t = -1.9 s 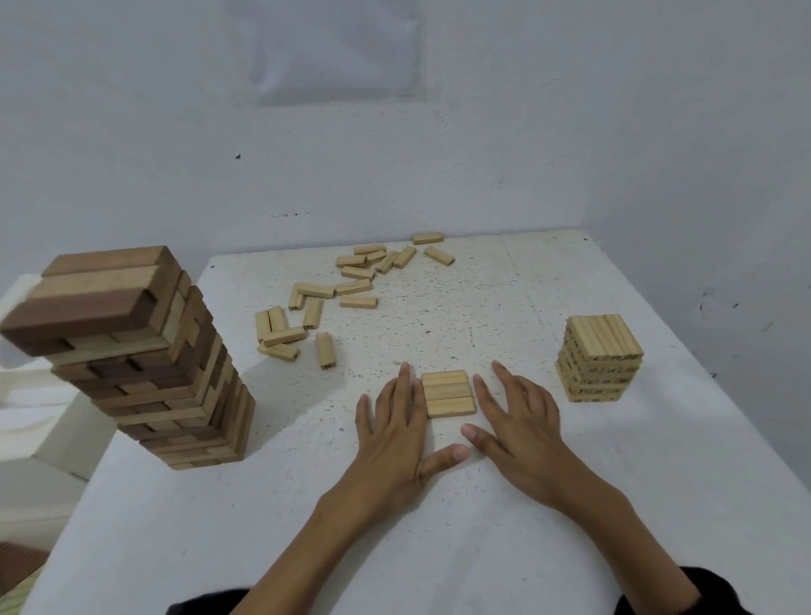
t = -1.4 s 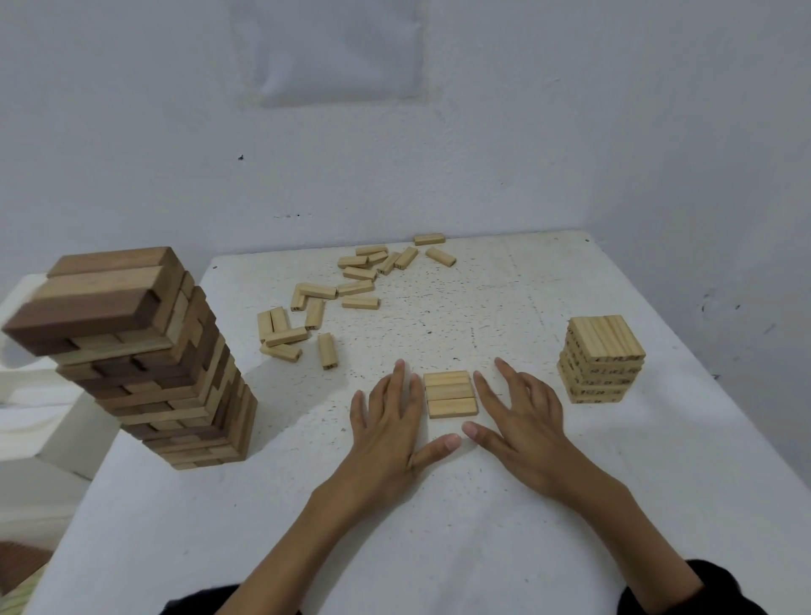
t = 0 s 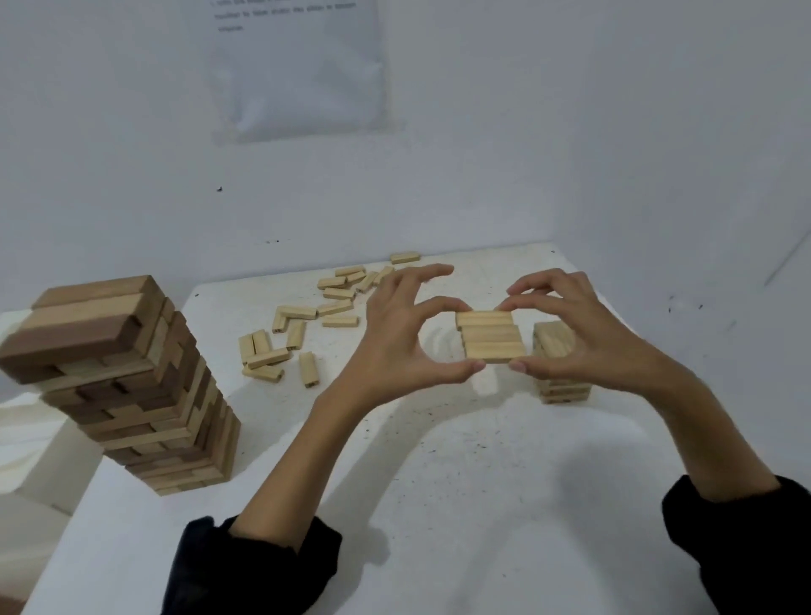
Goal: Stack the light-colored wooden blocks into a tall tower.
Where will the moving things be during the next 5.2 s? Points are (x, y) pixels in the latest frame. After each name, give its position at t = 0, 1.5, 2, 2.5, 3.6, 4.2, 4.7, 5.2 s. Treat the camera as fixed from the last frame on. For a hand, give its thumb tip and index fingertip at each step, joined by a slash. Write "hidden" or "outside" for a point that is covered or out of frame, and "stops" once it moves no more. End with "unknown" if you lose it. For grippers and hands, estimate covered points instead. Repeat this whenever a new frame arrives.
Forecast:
row of three light wooden blocks: (490, 336) (575, 333) (579, 334) (571, 335) stops
light wooden block: (308, 369) (308, 369) (308, 369) (308, 369) hidden (302, 356) (320, 362) (348, 371)
light wooden block: (340, 321) (340, 321) (340, 321) (340, 321) (340, 321) (333, 319) (392, 379) (422, 416)
light wooden block: (335, 307) (335, 307) (335, 307) (335, 307) (335, 307) (360, 338) (387, 370) (403, 396)
left hand: (484, 360)/(474, 312) (531, 297)/(556, 293) (543, 291)/(576, 288) (527, 283)/(512, 287) (317, 360)/(312, 340) (308, 356)/(309, 337) (325, 356)/(327, 344) (374, 374)/(380, 368)
right hand: (509, 369)/(491, 311) (637, 305)/(585, 293) (616, 310)/(572, 300) (614, 292)/(583, 280) (344, 320)/(346, 301) (344, 322)/(336, 308) (395, 381)/(389, 371) (425, 412)/(415, 398)

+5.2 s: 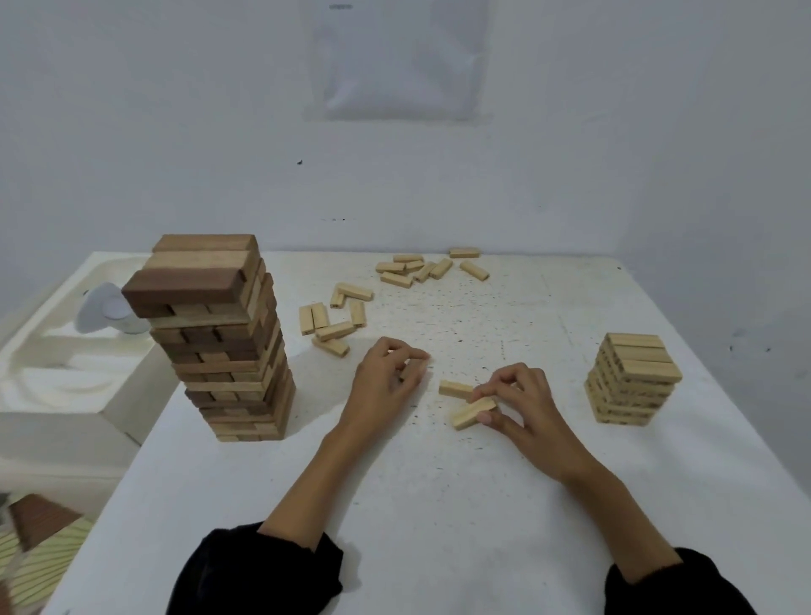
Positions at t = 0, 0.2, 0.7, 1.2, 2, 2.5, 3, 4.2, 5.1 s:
light wooden block: (405, 356) (417, 361) (416, 366) (416, 374) (423, 381) (424, 380) (436, 368) (630, 343) (630, 347)
light wooden block: (474, 412) (477, 413) (478, 403) (483, 398) (452, 379) (453, 381) (468, 368) (661, 348) (667, 354)
light wooden block: (456, 389) (463, 388) (448, 388) (441, 377) (438, 380) (438, 381) (452, 368) (645, 345) (649, 351)
left hand: (429, 363)/(435, 358) (448, 375)/(450, 378) (409, 361)/(422, 353) (428, 401)/(419, 347) (441, 400)/(439, 354) (440, 404)/(434, 361) (456, 394)/(453, 349) (655, 370)/(635, 325) (600, 306)/(586, 281)
right hand: (478, 409)/(467, 393) (485, 409)/(470, 393) (440, 395)/(446, 368) (458, 425)/(472, 354) (445, 402)/(443, 356) (442, 403)/(439, 357) (458, 392)/(451, 347) (666, 369)/(643, 321) (624, 328)/(607, 275)

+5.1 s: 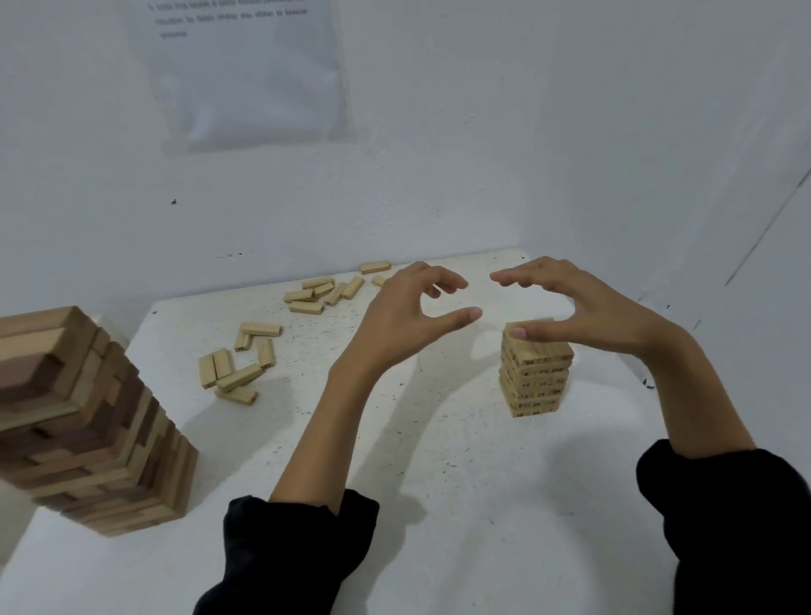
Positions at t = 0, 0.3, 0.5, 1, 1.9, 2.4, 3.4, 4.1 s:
light wooden block: (305, 307) (305, 307) (305, 307) (305, 307) (307, 305) (308, 304) (345, 370) (360, 398)
light wooden block: (352, 287) (352, 287) (352, 287) (352, 287) (352, 287) (355, 292) (387, 367) (384, 398)
light wooden block: (379, 281) (379, 281) (379, 281) (379, 281) (360, 297) (366, 299) (402, 374) (430, 397)
left hand: (482, 309)/(470, 286) (391, 297)/(387, 286) (346, 312)/(333, 293) (330, 308)/(298, 280) (303, 310)/(300, 287) (314, 300)/(287, 282) (355, 384)/(354, 343) (368, 416)/(363, 363)
right hand: (503, 329)/(486, 277) (406, 294)/(401, 259) (371, 325)/(381, 288) (344, 295)/(367, 258) (345, 299)/(356, 262) (346, 302)/(360, 275) (381, 387)/(397, 335) (400, 382)/(414, 360)

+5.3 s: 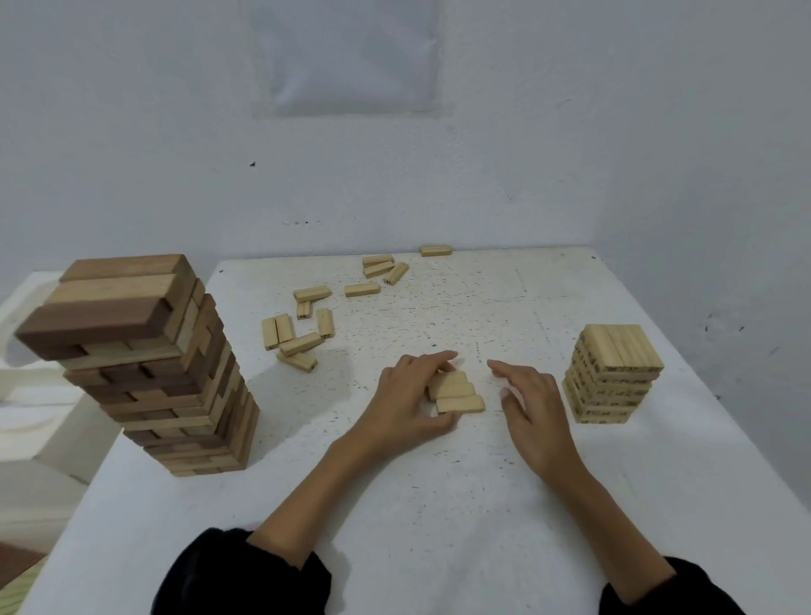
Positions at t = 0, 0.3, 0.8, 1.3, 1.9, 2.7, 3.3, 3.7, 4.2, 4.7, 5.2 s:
light wooden block: (449, 379) (442, 378) (442, 378) (446, 384) (517, 298) (630, 323) (632, 322) (632, 322) (626, 324) (616, 325) (616, 325)
light wooden block: (452, 391) (446, 391) (446, 391) (447, 398) (519, 312) (635, 334) (636, 336) (636, 336) (630, 338) (621, 340) (621, 340)
light wooden block: (460, 404) (452, 406) (452, 406) (448, 412) (523, 329) (642, 348) (642, 351) (642, 351) (636, 353) (628, 356) (628, 356)
left hand: (460, 410)/(459, 350) (462, 441)/(410, 350) (461, 433)/(418, 351) (448, 421)/(441, 373) (516, 337)/(504, 287) (649, 360)/(613, 315) (614, 289)/(560, 267) (600, 305)/(646, 300) (601, 305)/(648, 318) (542, 261)/(560, 248) (410, 275)/(409, 264)
right hand: (503, 383)/(487, 357) (477, 421)/(476, 360) (467, 421)/(466, 353) (451, 423)/(448, 374) (513, 346)/(523, 288) (646, 363)/(622, 312) (747, 297)/(672, 264) (709, 312)/(629, 306) (704, 320)/(630, 304) (716, 246)/(638, 233) (436, 289)/(453, 269)

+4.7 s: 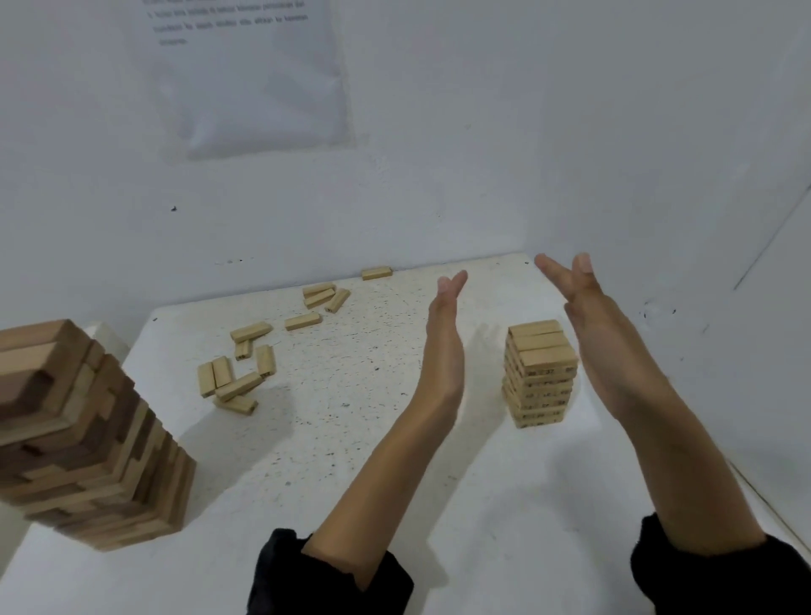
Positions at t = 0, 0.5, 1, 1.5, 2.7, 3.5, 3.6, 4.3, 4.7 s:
light wooden block: (376, 273) (376, 273) (377, 271) (364, 283) (391, 332) hidden hidden (420, 385) (416, 399)
light wooden block: (337, 301) (337, 301) (337, 301) (337, 301) (368, 325) (401, 394) (396, 395) stops
light wooden block: (319, 298) (320, 297) (321, 297) (321, 296) (333, 304) (347, 411) (348, 417) (372, 394) (371, 403)
left hand: (447, 281)/(471, 264) (347, 302)/(346, 291) (349, 294)/(329, 270) (327, 285)/(317, 275) (328, 309)/(323, 303) (360, 408)/(358, 388) (365, 415)/(358, 391) (404, 410)/(380, 365) (402, 422)/(390, 364)
right hand: (589, 253)/(535, 243) (374, 313)/(390, 291) (361, 289)/(367, 269) (356, 293)/(364, 276) (369, 327)/(377, 324) (401, 403)/(409, 390) (394, 416)/(398, 385) (415, 387)/(424, 363) (419, 408)/(417, 378)

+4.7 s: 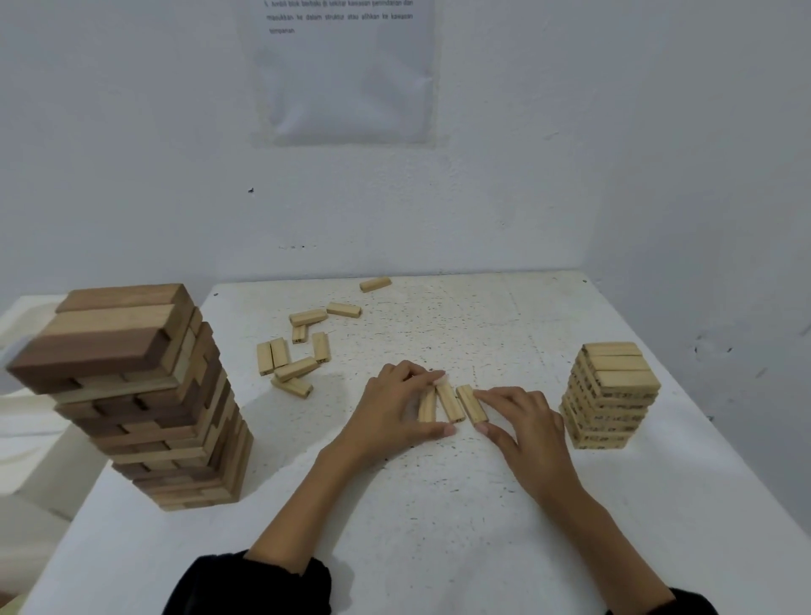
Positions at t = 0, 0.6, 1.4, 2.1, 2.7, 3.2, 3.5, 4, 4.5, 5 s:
light wooden block: (471, 404) (465, 401) (461, 409) (461, 410) (482, 371) (644, 342) (654, 354) (650, 361) (647, 359) (660, 371)
light wooden block: (450, 401) (449, 401) (445, 408) (446, 410) (462, 370) (622, 340) (633, 352) (629, 358) (627, 359) (638, 371)
light wooden block: (427, 403) (434, 404) (430, 408) (430, 411) (444, 370) (600, 338) (610, 352) (606, 357) (604, 357) (614, 363)
left hand: (458, 427)/(448, 366) (450, 427)/(444, 375) (452, 433)/(441, 384) (453, 438)/(442, 387) (469, 398)/(461, 342) (631, 367)/(606, 310) (645, 379)/(618, 324) (639, 384)/(612, 332) (642, 387)/(611, 326) (609, 338)/(574, 301)
right hand: (476, 415)/(473, 384) (460, 423)/(455, 372) (453, 434)/(444, 380) (450, 434)/(442, 388) (470, 396)/(458, 341) (629, 371)/(610, 315) (652, 376)/(621, 327) (645, 381)/(616, 333) (641, 383)/(612, 328) (631, 348)/(598, 298)

